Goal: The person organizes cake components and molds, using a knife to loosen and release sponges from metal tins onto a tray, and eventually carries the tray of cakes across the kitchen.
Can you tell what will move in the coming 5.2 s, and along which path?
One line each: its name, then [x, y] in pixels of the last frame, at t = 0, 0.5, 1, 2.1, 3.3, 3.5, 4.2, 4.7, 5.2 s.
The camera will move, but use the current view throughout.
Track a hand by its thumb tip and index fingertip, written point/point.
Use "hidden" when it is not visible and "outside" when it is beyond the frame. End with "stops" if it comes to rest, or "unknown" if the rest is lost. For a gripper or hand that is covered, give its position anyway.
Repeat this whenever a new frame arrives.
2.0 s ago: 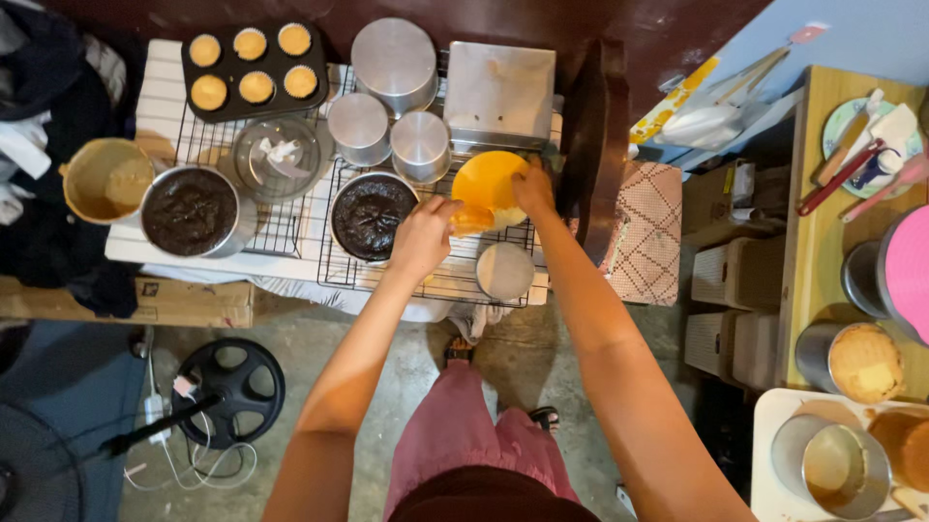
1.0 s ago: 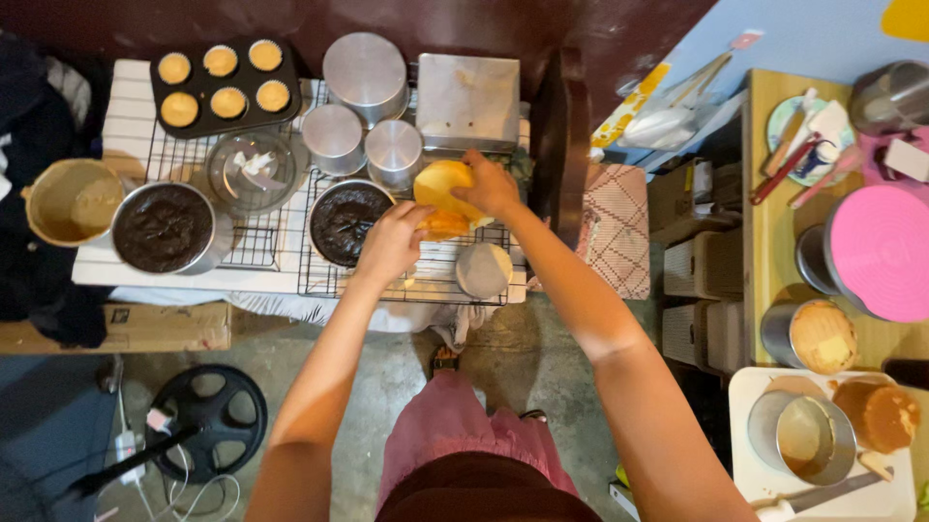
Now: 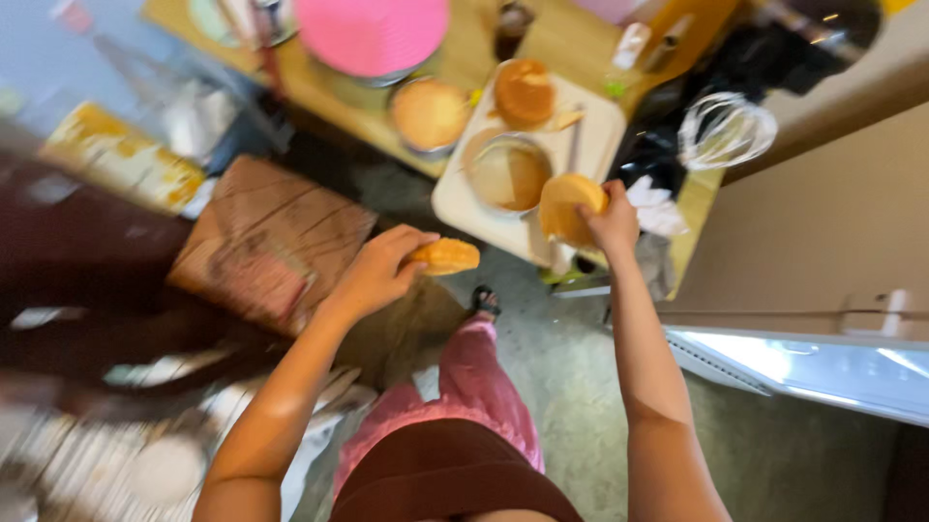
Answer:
round pale sponge layer: [572, 209] [584, 116] [574, 148] [574, 148] [574, 148] [574, 148] [574, 148] [576, 157] [587, 156]
golden-brown cake piece: [446, 257] [560, 154] [549, 143] [564, 166] [569, 174] [568, 166] [596, 161] [652, 169] [653, 182]
long white-handled knife: [572, 157] [572, 157] [572, 157] [614, 190] [641, 164] [641, 139] [648, 107] stops
left hand: [420, 266]/[434, 238] [540, 167]/[548, 144] [530, 153]/[538, 134] [548, 171]/[561, 154] [559, 171]/[559, 161] [558, 167]/[554, 158] [593, 175]/[592, 152] [570, 156]/[537, 153] [558, 128]/[584, 137]
right hand: [577, 206]/[604, 192] [597, 122]/[610, 105] [576, 183]/[589, 164] [605, 238]/[618, 227] [635, 237]/[652, 221] [632, 213]/[640, 195] [605, 164]/[597, 165] [653, 166]/[658, 163] [655, 179]/[663, 179]

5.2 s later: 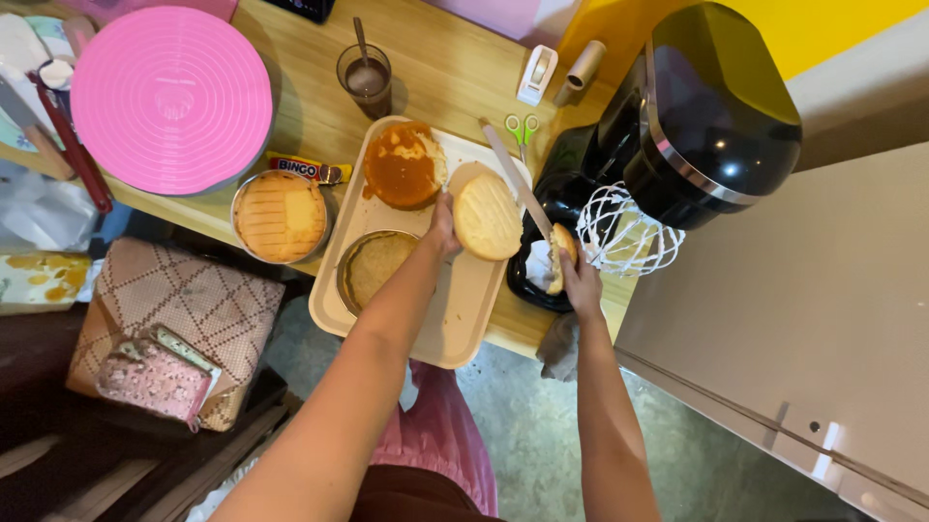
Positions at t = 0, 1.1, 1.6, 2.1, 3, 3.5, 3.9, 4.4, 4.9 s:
round pale sponge layer: [486, 216] [483, 211] [488, 206] [469, 203] [392, 171] [407, 184] [468, 207] [468, 207] [480, 204]
golden-brown cake piece: [562, 252] [561, 241] [559, 243] [556, 229] [477, 180] [478, 185] hidden hidden hidden
small thin cake scrap: hidden [435, 195] [435, 195] [435, 195] [435, 195] [464, 212] [493, 274] [481, 255] [478, 251]
left hand: [444, 189]/[481, 192] [458, 199]/[447, 200] [474, 187]/[473, 185] [456, 192]/[447, 182] [362, 156]/[360, 148] [378, 167]/[368, 154] [457, 186]/[451, 180] [456, 198]/[432, 177] [461, 227]/[434, 174]
right hand: [562, 252]/[577, 241] [562, 242]/[574, 235] [559, 243]/[570, 240] [553, 236]/[569, 231] [464, 213]/[481, 188] [468, 223]/[472, 218] [492, 283]/[493, 280] [482, 266]/[481, 261] [479, 260]/[479, 256]

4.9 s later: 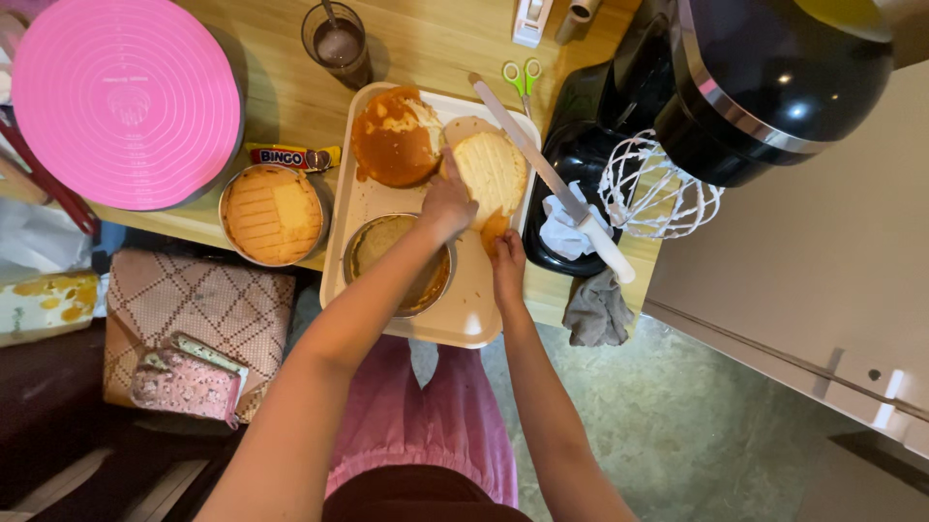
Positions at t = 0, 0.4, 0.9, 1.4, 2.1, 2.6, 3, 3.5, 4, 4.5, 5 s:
round pale sponge layer: [489, 174] [484, 167] [471, 140] stops
small thin cake scrap: [493, 228] [491, 219] [490, 206] [446, 126] [447, 96] stops
long white-handled knife: [553, 178] [553, 178] [553, 178] [553, 178] [553, 178] [553, 178] [553, 178] [553, 178] [553, 178] [553, 178] [541, 145]
empty round metal tin: [398, 264] [398, 264] [398, 264] [398, 264] [398, 264] [372, 252] [349, 245] [16, 88] [88, 104] stops
small metal tin with sponge: [273, 215] [273, 215] [273, 215] [273, 215] [273, 215] [273, 215] [273, 215] [273, 215] [311, 196] [336, 222] [388, 221]
left hand: [473, 206]/[438, 152] [468, 219]/[453, 169] [468, 200]/[454, 179] [406, 196]/[407, 179] [413, 197]/[436, 194] [334, 283]/[311, 279] [319, 278]/[282, 258] [18, 149]/[27, 141] [236, 222]/[239, 221] [272, 227]/[270, 224] [378, 237]/[349, 201]
right hand: [497, 240]/[497, 236] [495, 234]/[498, 228] [493, 219]/[496, 217] [447, 135]/[448, 122] [405, 249]/[403, 207] [412, 264]/[420, 242] [399, 252]/[397, 242] [280, 216]/[275, 205] [330, 203]/[333, 184] [367, 259]/[364, 229] [576, 233]/[590, 209]

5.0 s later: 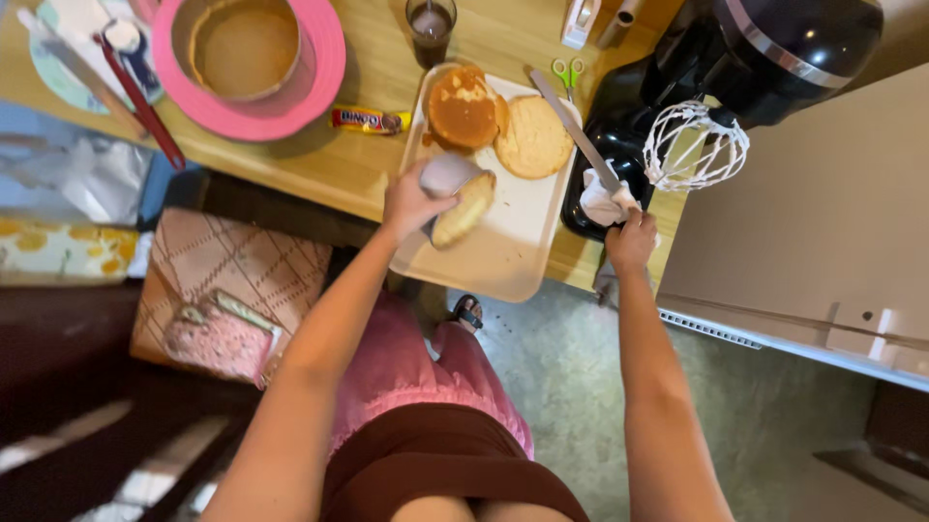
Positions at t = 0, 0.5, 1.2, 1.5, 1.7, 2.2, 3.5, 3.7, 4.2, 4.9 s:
long white-handled knife: [589, 151] [575, 153] [537, 274] [526, 276] [530, 276] [527, 281] [520, 276] [520, 272] [526, 247] [499, 299]
small metal tin with sponge: [456, 196] [441, 184] [449, 189] [450, 191] [453, 192] [457, 193] [455, 192] [457, 194] [455, 193] [442, 188]
left hand: [455, 199]/[432, 168] [449, 211]/[417, 161] [455, 210]/[430, 160] [456, 213]/[437, 166] [458, 213]/[439, 167] [466, 211]/[444, 166] [462, 213]/[440, 158] [460, 213]/[440, 159] [456, 211]/[443, 165] [434, 213]/[415, 168]
right hand: [618, 227]/[632, 207] [611, 230]/[629, 213] [563, 352]/[576, 349] [551, 353]/[565, 353] [553, 352]/[568, 352] [549, 360]/[564, 361] [538, 354]/[551, 352] [537, 344]/[553, 342] [553, 304]/[570, 299] [515, 336]/[517, 331]

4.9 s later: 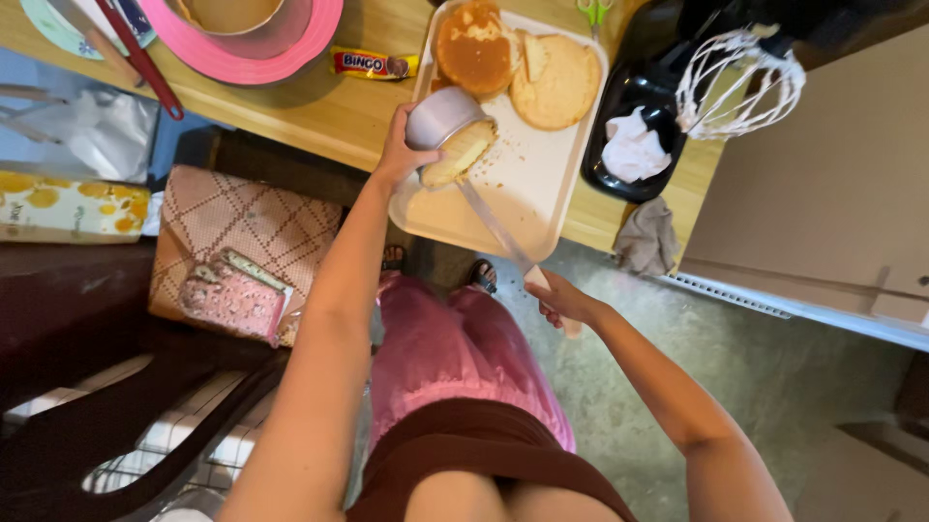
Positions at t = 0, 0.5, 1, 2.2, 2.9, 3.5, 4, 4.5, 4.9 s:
long white-handled knife: [511, 249] [521, 255] [520, 244] [509, 262] [504, 259] [521, 208] [529, 205] [534, 217] [564, 221]
small metal tin with sponge: [451, 133] [456, 148] [451, 151] [449, 146] [477, 132] [470, 124] [473, 132] [460, 130] [465, 129]
left hand: [442, 157]/[422, 108] [436, 131]/[425, 107] [461, 151]/[447, 103] [452, 142]/[438, 97] [482, 137]/[477, 101] [472, 112]/[478, 98] [474, 118]/[478, 100] [468, 118]/[466, 89] [479, 121]/[468, 78]
right hand: [527, 286]/[529, 282] [539, 288]/[537, 281] [539, 277]/[538, 279] [527, 290]/[532, 294] [516, 295]/[526, 303] [551, 270]/[567, 246] [557, 260]/[545, 226] [580, 291]/[578, 245] [582, 307]/[591, 265]

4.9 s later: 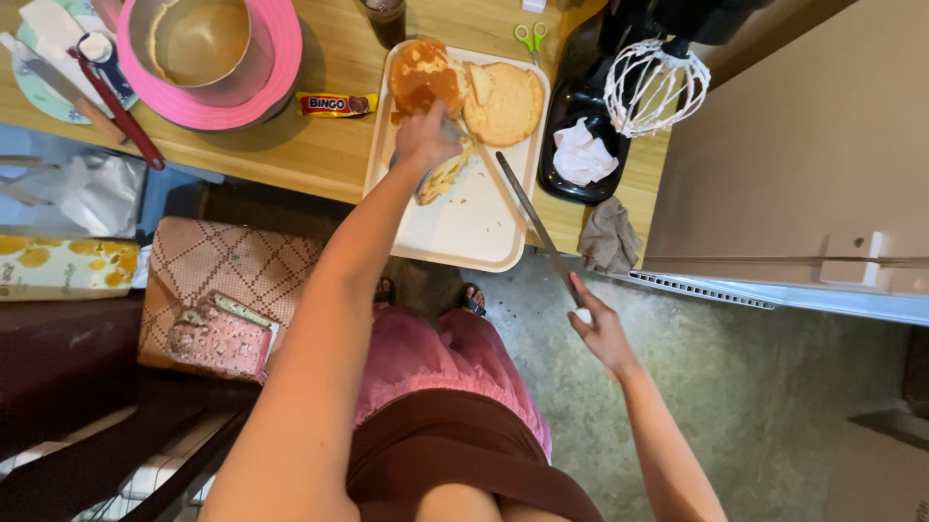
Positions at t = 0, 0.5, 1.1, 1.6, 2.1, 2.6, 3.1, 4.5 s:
long white-handled knife: [543, 236] [518, 234] [507, 226] [498, 212] [523, 239] [545, 260] [511, 240] [506, 244]
left hand: [455, 152]/[442, 115] [433, 178]/[416, 134] [428, 155]/[423, 127] [428, 156]/[423, 126] [442, 154]/[428, 125] [456, 155]/[432, 110] [431, 203]/[391, 160] [447, 164]/[429, 129]
right hand: [569, 316]/[573, 275] [556, 311]/[555, 267] [547, 296]/[544, 253] [545, 270]/[524, 231] [577, 318]/[566, 278] [567, 335]/[571, 294] [541, 319]/[541, 277] [539, 327]/[542, 285]

